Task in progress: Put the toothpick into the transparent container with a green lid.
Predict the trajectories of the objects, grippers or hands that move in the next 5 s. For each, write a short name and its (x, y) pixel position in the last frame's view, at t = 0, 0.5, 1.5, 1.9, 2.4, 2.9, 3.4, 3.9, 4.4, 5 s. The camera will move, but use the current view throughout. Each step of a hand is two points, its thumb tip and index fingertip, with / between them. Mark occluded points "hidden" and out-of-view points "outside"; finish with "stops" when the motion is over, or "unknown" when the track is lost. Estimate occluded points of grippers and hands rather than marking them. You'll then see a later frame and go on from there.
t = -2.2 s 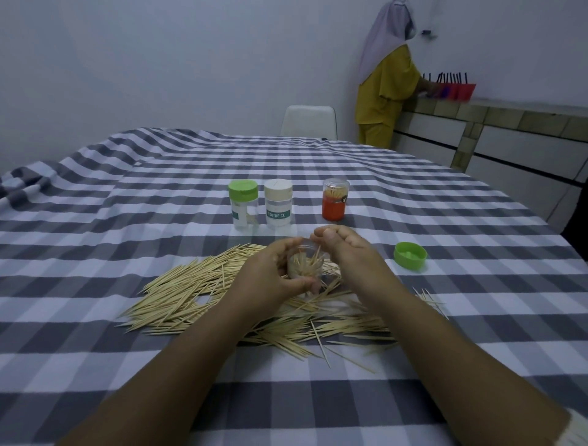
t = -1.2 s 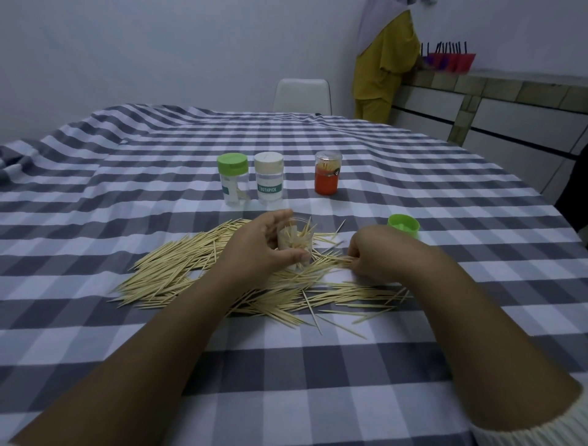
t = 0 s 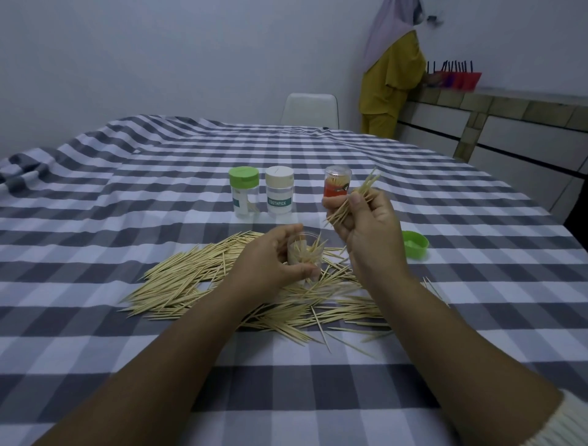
open transparent toothpick container: (305, 258) (305, 257) (293, 253) (293, 254) (293, 254) (296, 254) (302, 256) (302, 256) (298, 255) (286, 252)
small bunch of toothpicks: (353, 200) (312, 247) hidden hidden hidden hidden hidden hidden hidden hidden
small bunch of toothpicks: hidden hidden hidden (327, 275) (334, 274) (343, 227) (343, 200) (309, 241) hidden hidden
left hand: (321, 278)/(302, 224) (319, 276)/(303, 225) (307, 270)/(290, 220) (306, 269)/(290, 218) (307, 268)/(290, 219) (309, 269)/(291, 220) (318, 272)/(296, 221) (316, 270)/(303, 226) (313, 274)/(296, 224) (300, 266)/(284, 219)
right hand: (354, 194)/(342, 191) (320, 212)/(313, 202) (331, 260)/(316, 261) (336, 293)/(315, 258) (345, 271)/(335, 266) (341, 226)/(333, 234) (343, 196)/(331, 196) (317, 215)/(309, 216) (330, 234)/(314, 227) (278, 327)/(279, 282)

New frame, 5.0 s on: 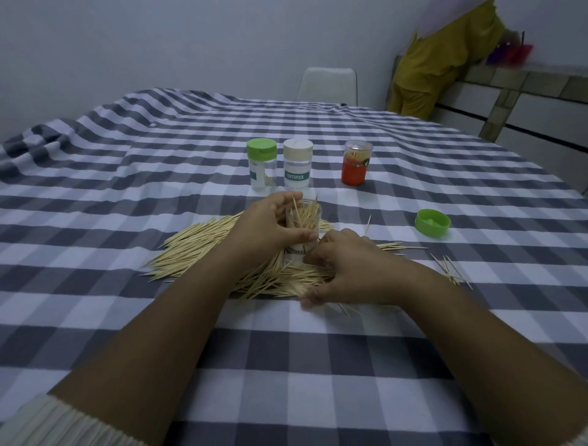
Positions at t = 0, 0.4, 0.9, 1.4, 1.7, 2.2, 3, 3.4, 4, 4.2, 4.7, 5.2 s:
open transparent toothpick container: (303, 225) (304, 225) (305, 226) (319, 231) stops
small bunch of toothpicks: (299, 288) (321, 270) (356, 202) (345, 183) (324, 217) hidden hidden hidden hidden hidden hidden hidden
small bunch of toothpicks: hidden hidden hidden hidden hidden (365, 254) (359, 261) (360, 244) (360, 217) (360, 204) (366, 194) (345, 188)
left hand: (317, 240)/(301, 193) (318, 241)/(302, 194) (322, 240)/(304, 192) (333, 248)/(318, 199) stops
right hand: (295, 297)/(296, 254) (318, 258)/(302, 253) (349, 204)/(340, 207) (339, 180)/(332, 177) (333, 188)/(333, 165) (355, 220)/(340, 208) (360, 267)/(350, 262) (372, 241)/(365, 249) (370, 227)/(357, 232) (368, 217)/(355, 225) (359, 187)/(348, 190) (336, 183)/(324, 185)

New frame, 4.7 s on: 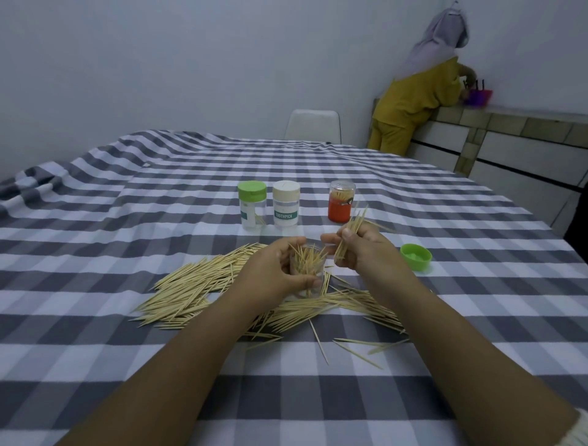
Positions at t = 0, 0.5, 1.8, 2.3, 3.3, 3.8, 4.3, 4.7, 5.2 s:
open transparent toothpick container: (307, 270) (306, 271) (307, 270) (307, 270) (306, 270) (306, 271) (306, 271) (306, 269) (289, 263)
small bunch of toothpicks: (350, 234) (331, 228) hidden hidden hidden hidden hidden hidden hidden
small bunch of toothpicks: hidden hidden (339, 298) (343, 296) (343, 230) (335, 217) (314, 259) hidden hidden
left hand: (320, 287)/(306, 238) (319, 286)/(307, 240) (325, 286)/(306, 237) (321, 286)/(306, 236) (323, 289)/(304, 237) (322, 289)/(305, 238) (316, 287)/(303, 240) (319, 288)/(304, 239) (302, 278)/(288, 233)
right hand: (343, 227)/(333, 230) (322, 224)/(311, 226) (341, 303)/(337, 286) (357, 294)/(360, 301) (336, 235)/(329, 237) (327, 218)/(317, 221) (323, 230)/(314, 232) (330, 234)/(313, 241) (295, 326)/(288, 298)

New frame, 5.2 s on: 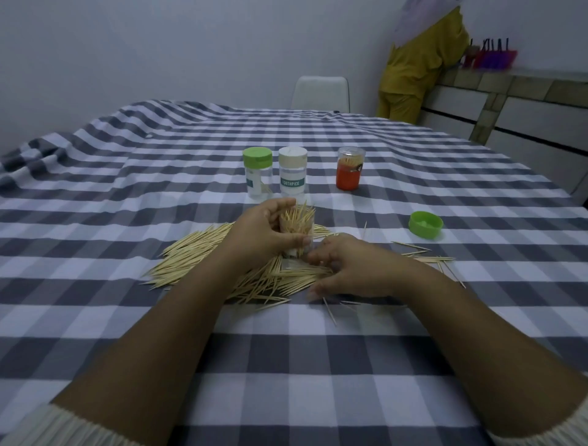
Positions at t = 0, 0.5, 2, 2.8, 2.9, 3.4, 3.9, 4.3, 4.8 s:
open transparent toothpick container: (297, 230) (297, 231) (311, 235) stops
small bunch of toothpicks: (301, 279) (310, 273) (336, 206) hidden hidden hidden hidden hidden hidden
small bunch of toothpicks: hidden hidden hidden hidden hidden (396, 272) (397, 277) (381, 266) (357, 219)
left hand: (309, 244)/(295, 200) (309, 243)/(295, 199) (329, 252)/(312, 205) (321, 248)/(321, 210) (325, 250)/(319, 210) (325, 252)/(311, 204) (327, 253)/(309, 206) (328, 254)/(310, 206) (324, 251)/(309, 205)
right hand: (302, 290)/(295, 264) (307, 264)/(305, 260) (329, 205)/(319, 204) (313, 220)/(307, 197) (316, 218)/(307, 195) (370, 236)/(355, 234) (383, 288)/(374, 261) (387, 260)/(386, 265) (360, 227)/(353, 233)

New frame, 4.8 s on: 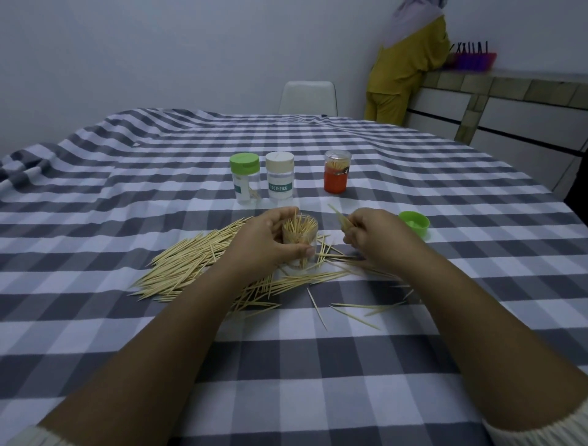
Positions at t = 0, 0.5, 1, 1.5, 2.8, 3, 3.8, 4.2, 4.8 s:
small bunch of toothpicks: (345, 222) (341, 182) (307, 222) hidden hidden hidden hidden hidden hidden
small bunch of toothpicks: hidden hidden hidden hidden hidden hidden (330, 261) (348, 265) (316, 275)
right hand: (348, 229)/(341, 235) (335, 180)/(326, 180) (320, 191)/(327, 164) (296, 217)/(287, 205) (310, 208)/(297, 210) (308, 200)/(292, 220) (334, 251)/(321, 253) (358, 275)/(338, 252) (314, 278)/(313, 265)

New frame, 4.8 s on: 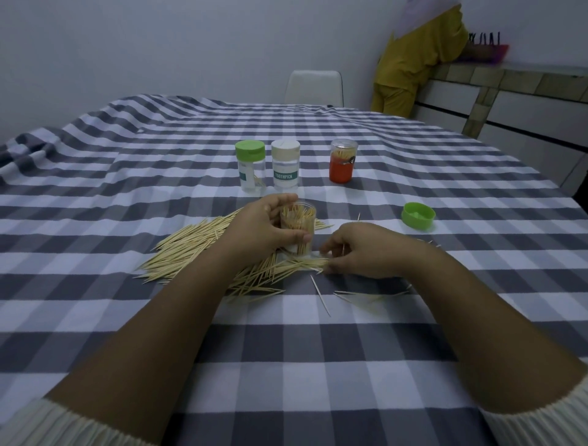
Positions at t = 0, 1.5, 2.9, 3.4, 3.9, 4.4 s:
open transparent toothpick container: (298, 228) (297, 228) (309, 231) stops
small bunch of toothpicks: (320, 263) (343, 231) hidden hidden hidden hidden
small bunch of toothpicks: hidden hidden (420, 256) (394, 253) (369, 251) (365, 247)
left hand: (309, 240)/(297, 196) (310, 239)/(298, 194) (317, 246)/(306, 199) (319, 247)/(307, 199) (321, 245)/(309, 198) (324, 246)/(309, 199)
right hand: (318, 266)/(317, 253) (351, 232)/(352, 246) (324, 196)/(310, 188) (354, 209)/(335, 202) (368, 263)/(364, 255) (384, 250)/(377, 253)

